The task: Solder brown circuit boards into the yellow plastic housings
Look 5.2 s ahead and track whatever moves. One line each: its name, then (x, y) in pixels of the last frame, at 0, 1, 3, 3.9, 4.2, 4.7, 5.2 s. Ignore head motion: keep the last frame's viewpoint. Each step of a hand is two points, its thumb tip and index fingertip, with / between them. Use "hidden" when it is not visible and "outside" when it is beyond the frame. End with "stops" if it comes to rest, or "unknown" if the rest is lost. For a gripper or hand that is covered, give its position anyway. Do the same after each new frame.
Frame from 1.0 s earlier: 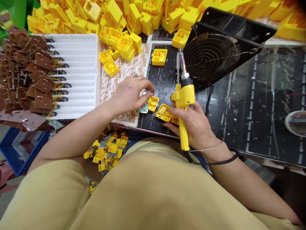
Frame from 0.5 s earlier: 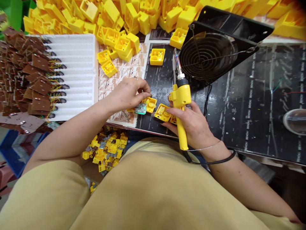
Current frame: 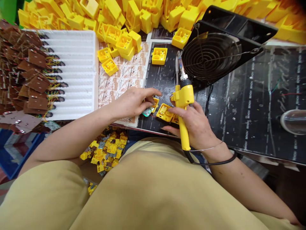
yellow soldering gun: (184, 97) (208, 131) hidden (205, 106) (203, 106) (194, 107) (183, 106)
yellow plastic housing: (154, 104) hidden (124, 104) hidden hidden hidden hidden
yellow plastic housing: (175, 119) (175, 119) (175, 119) (183, 117) (181, 118) (177, 121) (176, 122)
yellow plastic housing: (159, 56) (159, 56) (159, 56) (161, 77) (158, 114) (161, 118) (161, 118)
yellow plastic housing: (110, 67) (110, 67) (110, 67) (110, 67) (110, 67) (111, 55) (148, 114)
left hand: (152, 104)/(161, 99) (158, 103)/(157, 106) (155, 120)/(154, 105) (164, 82)/(167, 77) (156, 122)/(167, 105) (133, 86)/(132, 68) (152, 122)/(152, 106)
right hand: (164, 124)/(168, 111) (206, 147)/(217, 131) unknown

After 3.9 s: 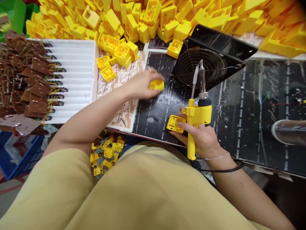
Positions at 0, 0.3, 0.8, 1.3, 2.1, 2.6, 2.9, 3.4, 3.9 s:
yellow soldering gun: (197, 115) (195, 114) (186, 115) (175, 114) (180, 111) (177, 113) (176, 113) (178, 112) (179, 112)
yellow plastic housing: (175, 124) (174, 125) (167, 130) (163, 131) stops
yellow plastic housing: (157, 85) (152, 120) (155, 124) stops
yellow plastic housing: (108, 73) (108, 73) (110, 64) (144, 120) (147, 118) stops
bunch of brown wired circuit boards: hidden hidden hidden hidden (46, 80) (106, 83) (102, 80) stops
small bunch of wired circuit boards: hidden hidden hidden hidden hidden hidden (57, 113) (52, 112) (41, 77)
left hand: (160, 90)/(163, 85) (150, 128)/(161, 112) (130, 93)/(130, 75) (147, 128)/(148, 112) (53, 84)/(46, 78) (86, 62)/(79, 55) (68, 113)/(70, 96) (58, 116)/(55, 112) (35, 76)/(27, 73)
right hand: (175, 130)/(177, 125) (175, 130)/(176, 125) (165, 134)/(166, 125) (162, 127)/(158, 118) (163, 127)/(163, 116) (163, 126)/(161, 115) (161, 126)/(158, 115) unknown

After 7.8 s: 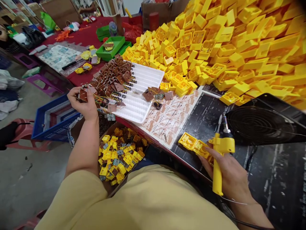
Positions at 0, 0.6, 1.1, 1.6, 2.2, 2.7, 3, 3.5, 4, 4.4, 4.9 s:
bunch of brown wired circuit boards: (87, 95) (125, 62) (152, 78) stops
bunch of brown wired circuit boards: hidden hidden hidden hidden (108, 88) (106, 66) (147, 94) stops
brown and green wired circuit boards: hidden hidden hidden hidden hidden hidden hidden (113, 99) (109, 96) (129, 81) (133, 104)
left hand: (88, 91)/(81, 92) (129, 60)/(127, 53) (135, 93)/(137, 90) (127, 87)/(121, 78) (116, 93)/(116, 90) (115, 68)/(112, 62) (145, 87)/(145, 72) (116, 102)/(119, 92) (112, 95)/(114, 94) (140, 78)/(138, 74) (110, 119)/(120, 104)

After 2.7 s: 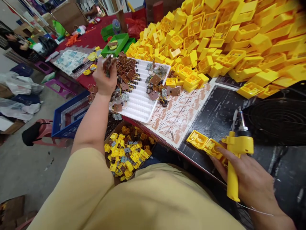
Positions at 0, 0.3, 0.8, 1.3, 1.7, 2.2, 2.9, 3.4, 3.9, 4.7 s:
bunch of brown wired circuit boards: (109, 65) (151, 92) (153, 90) (153, 90) (153, 90) (153, 90) (153, 90) (153, 90) (153, 90) hidden
brown and green wired circuit boards: hidden hidden (117, 98) (113, 95) (131, 79) (136, 103) (136, 103) (136, 103) (136, 103) hidden
left hand: (118, 67)/(115, 61) (149, 83)/(148, 68) (120, 101)/(124, 91) (117, 94)/(119, 93) (143, 75)/(141, 71) (116, 118)/(124, 103) (126, 95)/(127, 90) (127, 106)/(127, 101) (127, 92)/(122, 91) (139, 127)/(141, 119)

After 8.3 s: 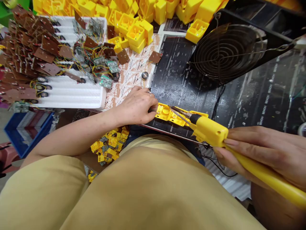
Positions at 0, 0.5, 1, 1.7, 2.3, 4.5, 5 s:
yellow soldering gun: (210, 132) (207, 129) (208, 128) (195, 136) (212, 130) hidden (206, 132)
left hand: (153, 111)/(151, 113) (152, 110)/(153, 109) (154, 110)/(153, 111) (153, 112)/(150, 115) (152, 110)/(151, 112) (158, 103)/(156, 109) (158, 103)/(155, 108)
right hand: (211, 145)/(219, 145) (215, 144)/(214, 127) (217, 144)/(216, 127) (199, 149)/(207, 150) (218, 147)/(221, 148) unknown

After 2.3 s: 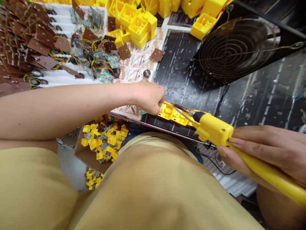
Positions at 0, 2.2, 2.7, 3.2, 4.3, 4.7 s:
yellow soldering gun: (215, 130) hidden (210, 132) (237, 117) (179, 69) (169, 71)
left hand: (153, 108)/(152, 111) (160, 101)/(157, 107) (160, 101)/(156, 106) (160, 96)/(157, 97) (138, 86)/(141, 86) (136, 82)/(140, 77)

